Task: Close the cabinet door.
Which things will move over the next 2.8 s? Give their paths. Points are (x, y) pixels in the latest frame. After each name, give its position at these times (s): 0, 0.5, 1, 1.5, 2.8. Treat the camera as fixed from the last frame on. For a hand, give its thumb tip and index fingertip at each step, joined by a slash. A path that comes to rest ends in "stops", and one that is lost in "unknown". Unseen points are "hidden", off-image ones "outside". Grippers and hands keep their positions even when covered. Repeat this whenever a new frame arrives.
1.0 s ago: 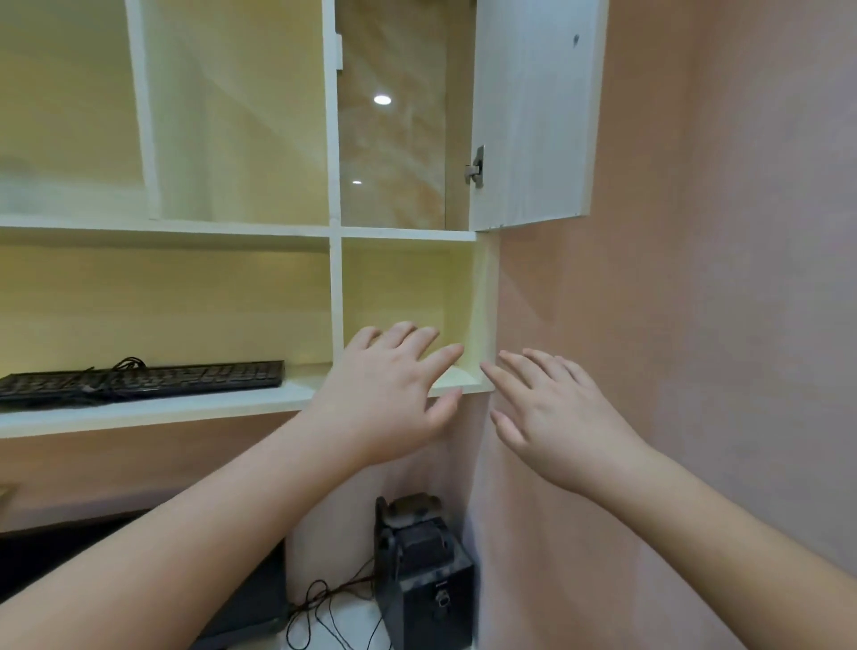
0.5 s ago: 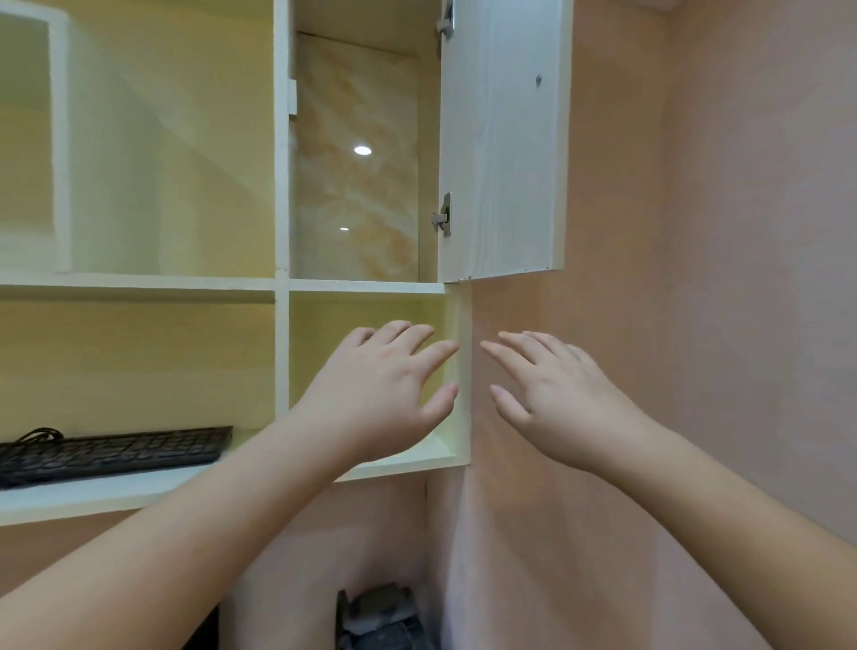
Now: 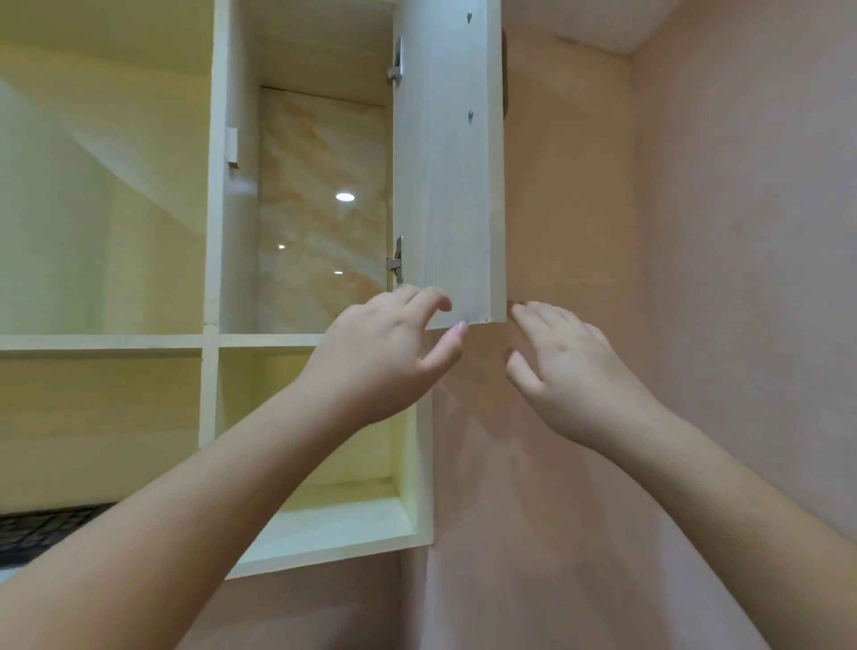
white cabinet door with metal handle: (449, 145) (423, 129) (349, 146) (332, 157) (331, 173)
left hand: (464, 322)/(450, 307) (425, 236)/(425, 237) (315, 256)/(306, 236) (257, 260)/(194, 168) (249, 278)/(246, 237)
right hand: (510, 345)/(506, 298) (452, 318)/(422, 260) (316, 291)/(312, 232) (278, 293)/(282, 227) (288, 291)/(286, 244)

